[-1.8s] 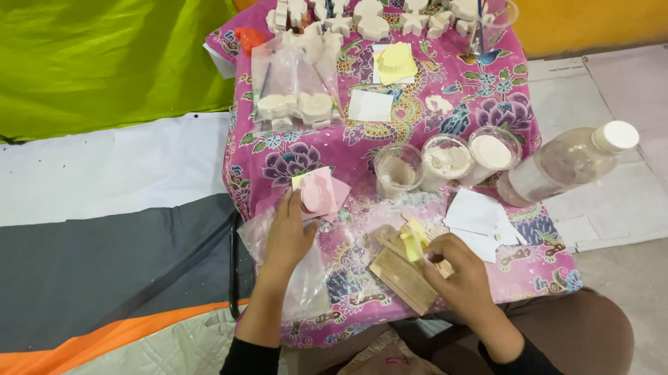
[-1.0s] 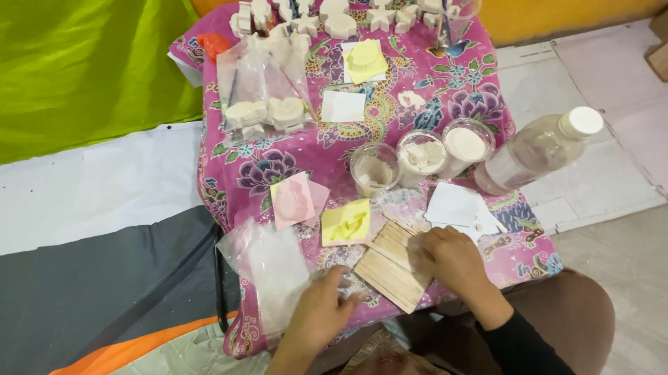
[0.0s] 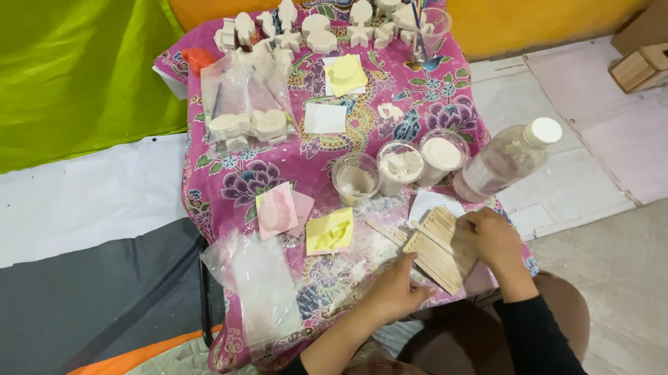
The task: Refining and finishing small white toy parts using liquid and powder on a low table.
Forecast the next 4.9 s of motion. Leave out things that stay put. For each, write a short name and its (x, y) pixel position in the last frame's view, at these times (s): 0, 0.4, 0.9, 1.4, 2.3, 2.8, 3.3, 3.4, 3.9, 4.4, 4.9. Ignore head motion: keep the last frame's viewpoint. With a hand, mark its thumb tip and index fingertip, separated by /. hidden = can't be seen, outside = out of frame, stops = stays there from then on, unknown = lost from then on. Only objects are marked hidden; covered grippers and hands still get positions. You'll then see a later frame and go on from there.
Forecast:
wooden craft-stick board: (440, 248) (425, 248) stops
white card with brown backing: (430, 202) (425, 210) (437, 216) (410, 240) (396, 244) (392, 246) (390, 244) (389, 246) stops
white square card: (325, 118) (325, 118) (325, 118) (333, 118) (337, 118) (338, 108) (274, 191) (268, 245) (289, 285) (273, 285) (273, 285)
left hand: (432, 289)/(412, 254) (408, 297)/(398, 265) (320, 163)/(316, 151) (324, 136)/(324, 127) (345, 134)/(326, 132) (325, 116)/(327, 114) (258, 218)/(262, 216) (261, 267)/(262, 264) (280, 290)/(286, 268) (379, 210)/(328, 161) (373, 212)/(344, 170)
right hand: (467, 229)/(462, 225) (433, 207)/(433, 189) (456, 212)/(461, 210) (426, 232)/(432, 216) (414, 246)/(420, 225) (415, 247)/(421, 228) (418, 240)/(425, 224) (418, 238)/(425, 221) (427, 211)/(436, 195) (401, 168)/(402, 163) (420, 176)/(417, 174)

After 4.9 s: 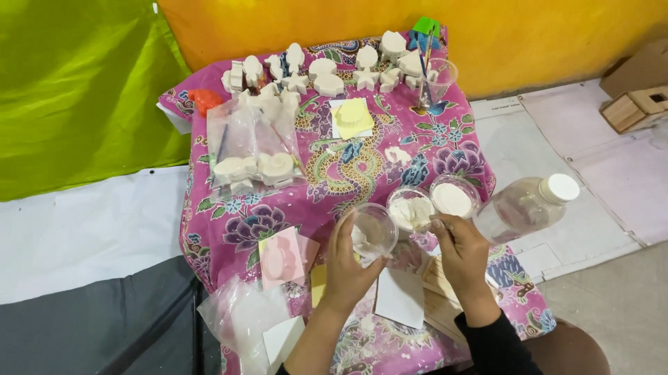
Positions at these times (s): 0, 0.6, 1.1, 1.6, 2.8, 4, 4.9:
clear plastic spoon: (423, 222) (435, 217) (437, 218) (396, 246) (425, 221) (429, 220) (432, 218)
right hand: (435, 221)/(431, 218) (466, 218)/(459, 216) (480, 217)/(472, 215) (421, 263)/(419, 257) (446, 228)/(440, 228) (451, 221)/(446, 221) (480, 215)/(471, 215)

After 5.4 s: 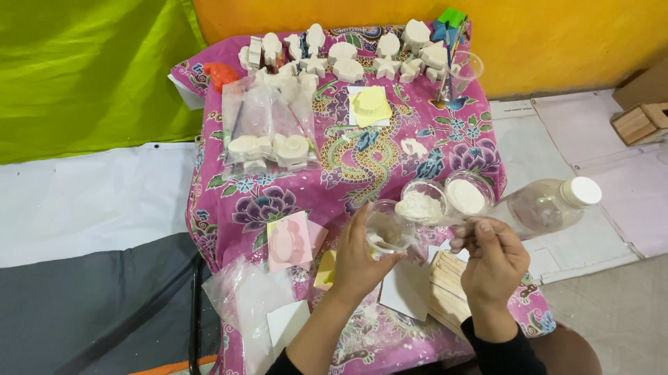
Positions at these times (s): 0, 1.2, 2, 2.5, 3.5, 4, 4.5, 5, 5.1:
white card with brown backing: (405, 289) (405, 289) (405, 289) (405, 289) (405, 289) (405, 289) (410, 285) (434, 269) (437, 271)
clear plastic mixing cup: (388, 227) (387, 228) (387, 228) (387, 230) (389, 227) (385, 226) (379, 223) (393, 321) (392, 317)
clear plastic spoon: (438, 220) (434, 213) (436, 216) (440, 222) (440, 222) (442, 216) (455, 231) stops
left hand: (406, 256)/(369, 205) (404, 255)/(371, 202) (403, 255)/(371, 203) (403, 256)/(371, 205) (405, 258)/(368, 206) (404, 256)/(368, 202) (398, 254)/(355, 199) (409, 358)/(375, 280) (404, 348)/(373, 279)
right hand: (486, 223)/(475, 220) (448, 211)/(448, 210) (454, 219)/(449, 217) (472, 222)/(463, 219) (489, 230)/(479, 226) (463, 222)/(456, 217) (436, 268)/(456, 255) (457, 267)/(474, 243) (461, 274)/(479, 250)

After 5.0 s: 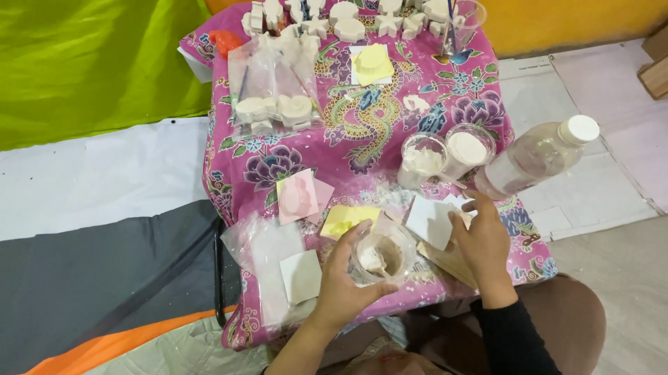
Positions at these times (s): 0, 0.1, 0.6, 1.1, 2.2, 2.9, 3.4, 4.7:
clear plastic mixing cup: (381, 255) (381, 255) (375, 234) stops
clear plastic water bottle: (531, 159) (531, 159) (531, 159) (536, 157) (516, 253) (532, 212) (489, 250) (442, 252)
white bottle cap: (581, 129) (581, 129) (581, 129) (581, 129) (560, 207) (539, 135) (308, 263) (346, 274)
left hand: (398, 291)/(368, 224) (396, 285)/(366, 225) (393, 261)/(359, 211) (404, 272)/(361, 212) (617, 209)/outside (628, 148)/(610, 91) (316, 262)/(321, 243) (354, 252)/(350, 225)
right hand: (454, 217)/(471, 194) (457, 223)/(475, 200) (458, 235)/(473, 214) (499, 185)/(582, 150) (532, 249)/(565, 190) (502, 242)/(553, 181) (489, 291)/(494, 217) (465, 286)/(452, 221)

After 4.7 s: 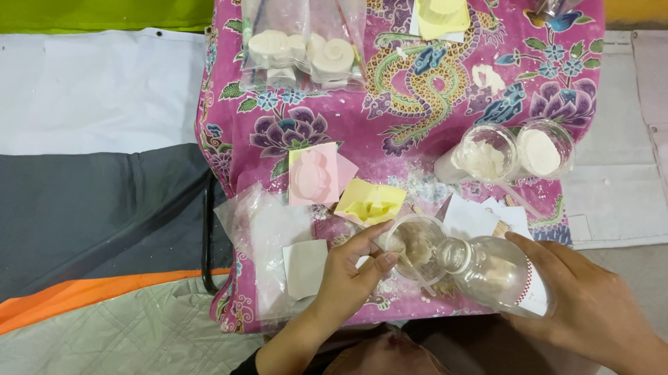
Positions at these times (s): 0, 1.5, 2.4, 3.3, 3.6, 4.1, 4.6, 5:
clear plastic water bottle: (498, 275) (499, 277) (482, 322) (522, 358) (534, 360) outside (570, 366) outside
white bottle cap: (364, 262) (357, 258) (403, 265) (464, 298) (470, 294) outside (511, 309) outside
left hand: (395, 262)/(392, 223) (385, 257)/(377, 222) (457, 332)/(449, 263) outside outside outside outside outside
right hand: (512, 315)/(516, 239) (501, 323)/(514, 243) (469, 367)/(504, 285) outside/(551, 325) outside/(575, 327) outside/(536, 338) outside/(610, 319) outside/(629, 346)

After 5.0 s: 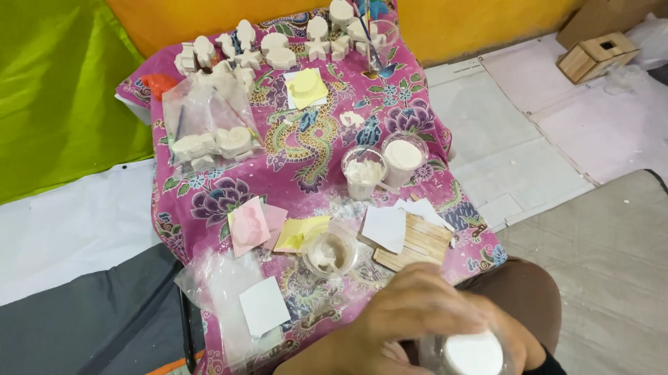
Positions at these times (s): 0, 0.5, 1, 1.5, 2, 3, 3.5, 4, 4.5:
plaster-coated stirring spoon: (329, 265) (329, 265) (329, 265) (329, 265) (339, 276) (333, 276) (339, 265) (326, 260) (334, 260)
clear plastic water bottle: (468, 352) (487, 156) (464, 151) stops
white bottle cap: (473, 352) (498, 123) stops
left hand: outside/(479, 333) (313, 324)/(267, 285) (322, 297)/(274, 259) (355, 281)/(297, 231) (358, 287)/(317, 231) (351, 289)/(317, 239) (355, 294)/(322, 243) (350, 287)/(313, 237) (350, 294)/(316, 238)
right hand: (477, 355)/(449, 268) (467, 163)/(522, 135) (441, 162)/(493, 133) (453, 177)/(507, 143) (345, 299)/(342, 272) (350, 295)/(331, 286) (339, 273)/(337, 269) (338, 274)/(322, 269) (348, 270)/(341, 261)

